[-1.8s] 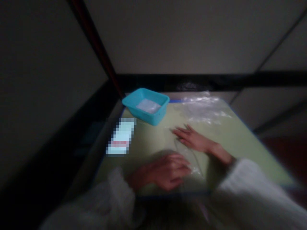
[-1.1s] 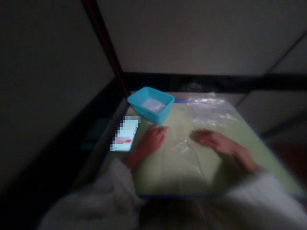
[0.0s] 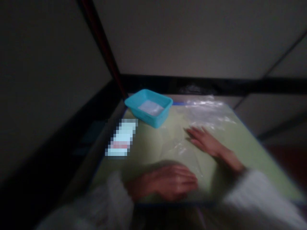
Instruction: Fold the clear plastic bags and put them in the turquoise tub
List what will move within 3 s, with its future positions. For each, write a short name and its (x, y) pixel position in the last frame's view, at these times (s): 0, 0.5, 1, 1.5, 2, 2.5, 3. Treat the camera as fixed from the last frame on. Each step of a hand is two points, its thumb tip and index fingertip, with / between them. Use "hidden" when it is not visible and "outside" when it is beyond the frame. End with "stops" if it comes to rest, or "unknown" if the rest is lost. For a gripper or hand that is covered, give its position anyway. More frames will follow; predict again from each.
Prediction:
left hand: (187, 196)/(197, 189) (186, 194)/(196, 191) (188, 200)/(199, 186) (187, 203)/(199, 184) (187, 202)/(200, 184) (186, 197)/(198, 179) (169, 153)/(169, 135)
right hand: (191, 142)/(185, 131) (183, 144)/(176, 133) (188, 146)/(182, 131) (187, 142)/(183, 129) (188, 137)/(182, 126) (182, 149)/(175, 135) (182, 154)/(176, 136)

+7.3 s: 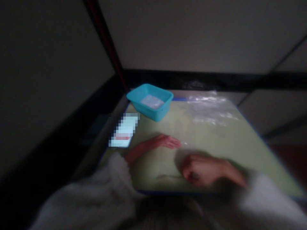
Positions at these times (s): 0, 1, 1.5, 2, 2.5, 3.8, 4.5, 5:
clear plastic bag: (179, 152) (181, 138) (180, 137) (180, 135) (181, 135) (179, 135) stops
left hand: (170, 137)/(179, 145) (174, 146)/(180, 146) unknown
right hand: (194, 182)/(193, 187) (190, 135)/(190, 135) (199, 147)/(192, 144) (192, 138)/(190, 138) (192, 140)/(193, 132) (194, 135)/(189, 126) (193, 128)/(190, 125) (195, 128)/(192, 125)

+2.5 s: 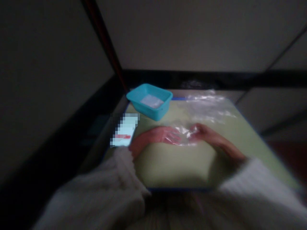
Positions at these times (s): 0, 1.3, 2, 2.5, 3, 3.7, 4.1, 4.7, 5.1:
left hand: (171, 128)/(178, 135) (166, 132)/(168, 122) (167, 127)/(169, 122) (165, 125)/(169, 121) (165, 126)/(169, 121) (166, 129)/(169, 122) (166, 129)/(170, 124) (162, 137)/(163, 128) (164, 139)/(165, 127)
right hand: (192, 137)/(192, 130) (193, 133)/(189, 124) (193, 127)/(190, 124) (194, 126)/(191, 123) (195, 126)/(192, 124) (194, 129)/(190, 125) (187, 133)/(183, 126) (188, 135)/(184, 129) (189, 135)/(185, 129)

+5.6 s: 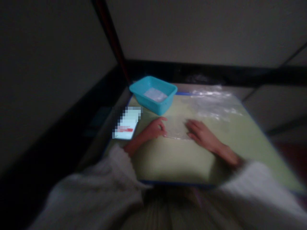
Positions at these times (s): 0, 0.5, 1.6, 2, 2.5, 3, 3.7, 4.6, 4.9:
left hand: (166, 134)/(167, 122) (164, 135)/(168, 123) (175, 139)/(177, 126) (175, 138)/(177, 126) (175, 138)/(176, 125) (186, 154)/(193, 138) stops

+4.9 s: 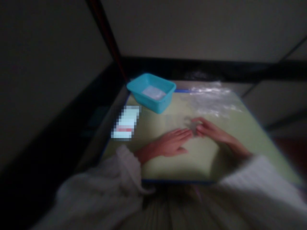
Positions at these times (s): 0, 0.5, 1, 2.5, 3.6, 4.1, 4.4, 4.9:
left hand: (187, 153)/(192, 136) (188, 153)/(194, 136) (187, 152)/(193, 136) (188, 154)/(195, 138) (173, 143)/(179, 126) (161, 140)/(162, 139) (162, 141)/(163, 137) (164, 141)/(164, 136)
right hand: (197, 127)/(192, 123) (196, 131)/(189, 124) (197, 132)/(190, 124) (198, 137)/(197, 132) (196, 138)/(200, 139) (194, 140)/(195, 144) (193, 139)/(196, 143) (192, 137)/(191, 139)

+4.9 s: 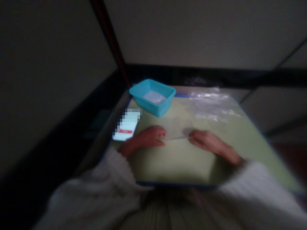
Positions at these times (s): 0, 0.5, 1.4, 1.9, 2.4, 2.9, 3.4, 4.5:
clear plastic bag: (176, 129) (177, 129) (185, 142) (181, 135) (181, 136) (181, 137) (179, 139) (179, 139)
left hand: (163, 144)/(163, 140) (164, 140)/(165, 139) (165, 130)/(163, 131) (167, 124)/(165, 125) (171, 139)/(168, 122) (165, 131)/(164, 115) (159, 120)/(158, 113) (159, 119)/(160, 116)
right hand: (191, 141)/(190, 143) (192, 136)/(189, 136) (208, 131)/(209, 135) (192, 125)/(195, 127) (195, 125)/(196, 127) (196, 134)/(201, 129) (196, 136)/(198, 133) (195, 149)/(187, 125)

